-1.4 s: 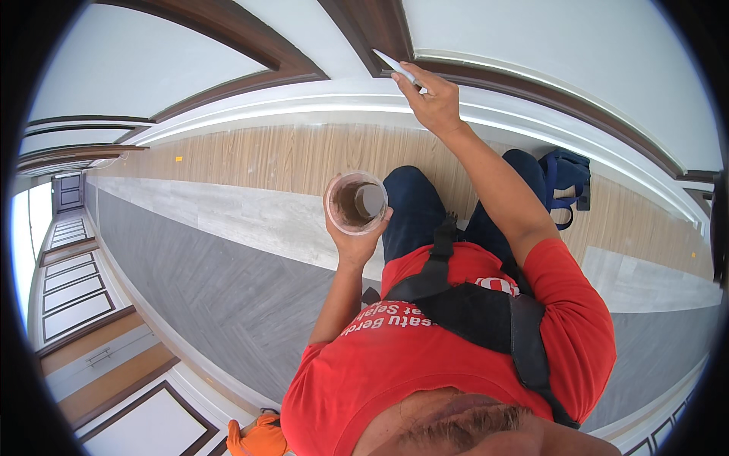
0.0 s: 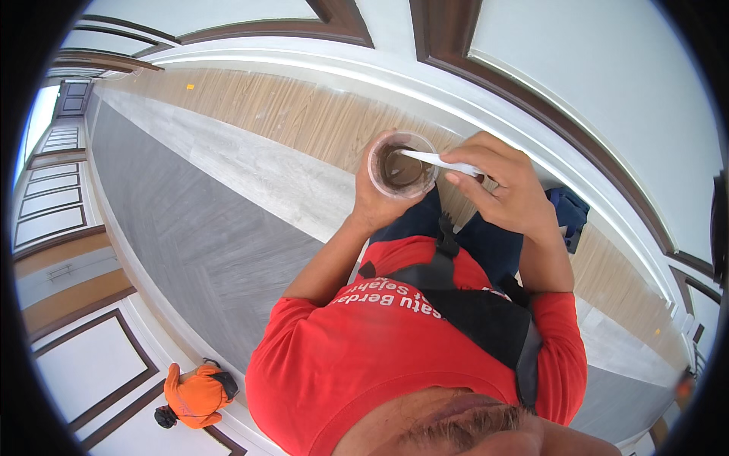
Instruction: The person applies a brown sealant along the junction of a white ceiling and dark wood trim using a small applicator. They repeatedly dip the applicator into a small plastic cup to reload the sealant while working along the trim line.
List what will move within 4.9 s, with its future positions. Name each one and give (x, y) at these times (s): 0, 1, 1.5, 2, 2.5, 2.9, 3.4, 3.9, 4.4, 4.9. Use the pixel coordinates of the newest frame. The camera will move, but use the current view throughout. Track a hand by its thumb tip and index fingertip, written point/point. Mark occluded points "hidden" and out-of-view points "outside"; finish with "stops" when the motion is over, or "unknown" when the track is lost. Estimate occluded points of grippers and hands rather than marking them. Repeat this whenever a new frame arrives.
clear plastic cup of brown sealant: (402, 165) (401, 166) (399, 166) (401, 162) (400, 164) (399, 165) (397, 166) (395, 159) (395, 150) (382, 155)
small white applicator brush: (440, 161) (417, 163) (423, 157) (432, 151) (421, 153) (410, 154) (401, 154) (434, 144) (432, 137) (472, 78)
left hand: (429, 189)/(393, 131) (430, 191)/(392, 134) (428, 187)/(388, 133) (428, 185)/(389, 130) (427, 187)/(388, 132) (427, 185)/(390, 134) (425, 184)/(386, 134) (423, 179)/(381, 127) (424, 172)/(379, 118) (413, 174)/(368, 126)
right hand: (456, 177)/(448, 156) (419, 174)/(421, 157) (424, 163)/(425, 151) (433, 155)/(431, 143) (427, 165)/(425, 149) (416, 167)/(414, 151) (409, 166)/(405, 150) (443, 152)/(443, 135) (452, 142)/(453, 125) (471, 86)/(480, 79)

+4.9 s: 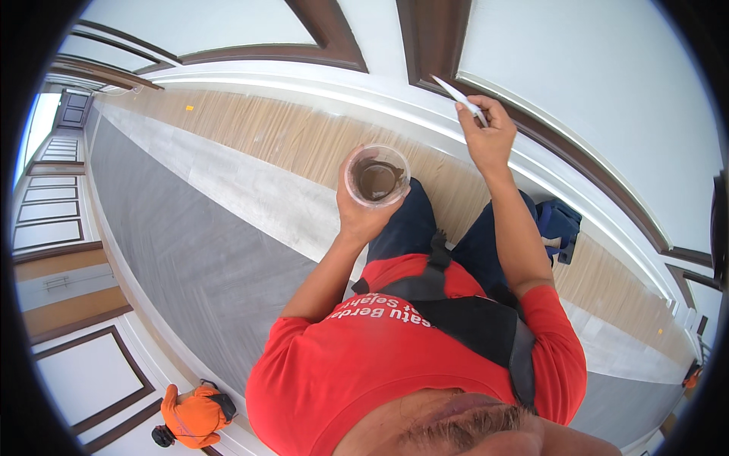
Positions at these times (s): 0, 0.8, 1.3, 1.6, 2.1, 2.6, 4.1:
small white applicator brush: (459, 98) (441, 88) (438, 92) (438, 86) stops
left hand: (406, 193)/(362, 148) (395, 194)/(352, 153) (393, 194)/(348, 154) unknown
right hand: (458, 107)/(467, 99) (436, 93)/(447, 91) (433, 97)/(443, 94) stops

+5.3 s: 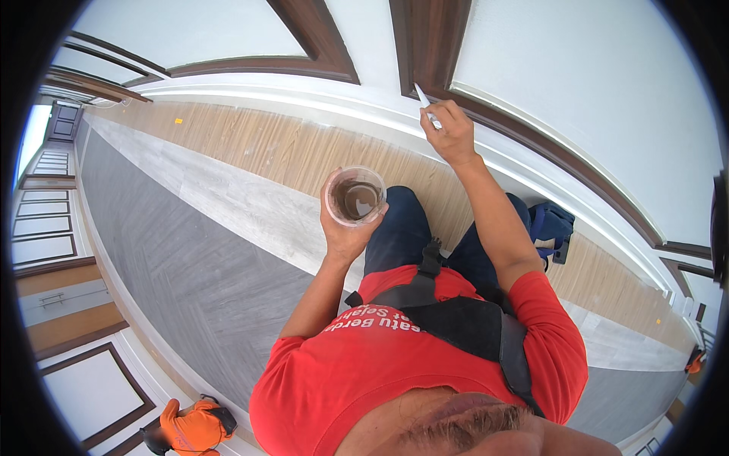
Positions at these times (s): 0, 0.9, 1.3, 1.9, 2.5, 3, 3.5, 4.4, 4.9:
small white applicator brush: (427, 105) (427, 103) (428, 97) (425, 102) (421, 100) (421, 102) (420, 87) (419, 92) (421, 84)
right hand: (425, 111)/(430, 109) (424, 110)/(429, 110) (426, 107)/(431, 106) (421, 110)/(427, 110) (418, 108)/(424, 108) (418, 110)/(423, 110) (419, 101)/(422, 99) (415, 103)/(419, 101) (418, 95)/(422, 94)

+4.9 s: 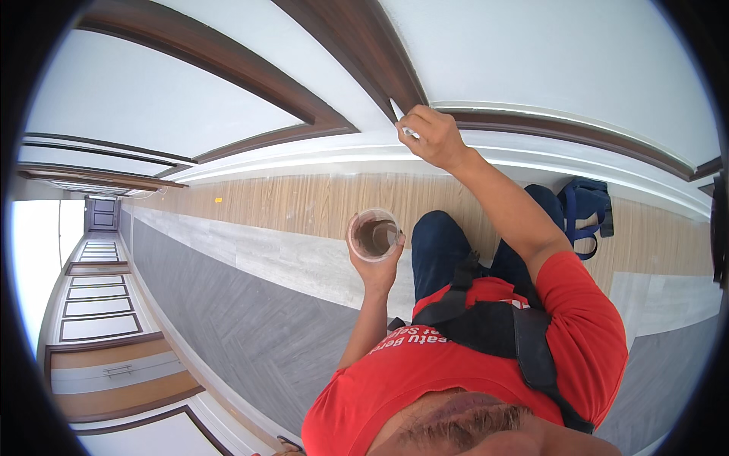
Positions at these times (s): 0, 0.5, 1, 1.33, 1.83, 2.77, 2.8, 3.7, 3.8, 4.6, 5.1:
clear plastic cup of brown sealant: (375, 235) (374, 235) (374, 234) (374, 233) (376, 234) (421, 220) (424, 219) (447, 220) (450, 220) (450, 220) (444, 222)
small white applicator brush: (402, 117) (384, 95) (380, 91) (387, 102) (389, 103) (489, 169) (491, 168) (506, 181) (511, 182) (469, 214) (452, 217)
left hand: (403, 238)/(358, 216) (403, 238)/(356, 216) (404, 238)/(357, 216) (404, 238)/(358, 215) (405, 238)/(359, 215) (450, 232)/(408, 195) (452, 232)/(409, 195) (472, 238)/(434, 193) (474, 237)/(436, 191) (473, 237)/(434, 193) (467, 233)/(431, 195)
right hand: (403, 128)/(405, 126) (384, 104)/(386, 102) (386, 110)/(387, 108) (391, 117)/(392, 115) (394, 121)/(395, 119) (491, 177)/(493, 169) (493, 178)/(495, 169) (513, 190)/(512, 178) (521, 188)/(519, 178) (484, 220)/(476, 206) (464, 225)/(459, 214)

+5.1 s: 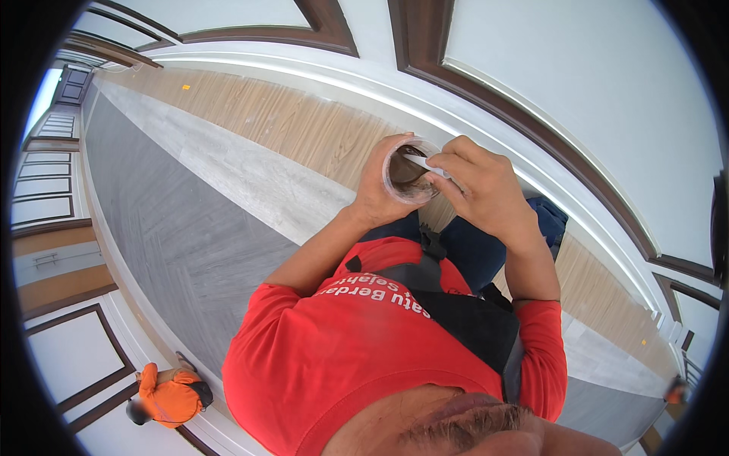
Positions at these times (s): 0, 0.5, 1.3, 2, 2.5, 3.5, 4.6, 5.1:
clear plastic cup of brown sealant: (412, 170) (409, 171) (400, 172) (399, 171) (400, 171) (377, 148) (348, 155) (347, 155)
small white applicator brush: (428, 165) (416, 164) (406, 159) (403, 161) (405, 155) (459, 81) (428, 43) (424, 62)
left hand: (431, 191)/(411, 138) (429, 192)/(410, 140) (424, 190)/(400, 136) (422, 189)/(401, 139) (423, 188)/(401, 137) (403, 169)/(365, 116) (376, 173)/(337, 129) (375, 172)/(335, 129)
right hand: (436, 178)/(436, 165) (422, 176)/(420, 162) (415, 175)/(412, 163) (411, 174)/(407, 162) (415, 170)/(411, 159) (464, 94)/(473, 89) (425, 52)/(435, 51) (421, 68)/(429, 69)

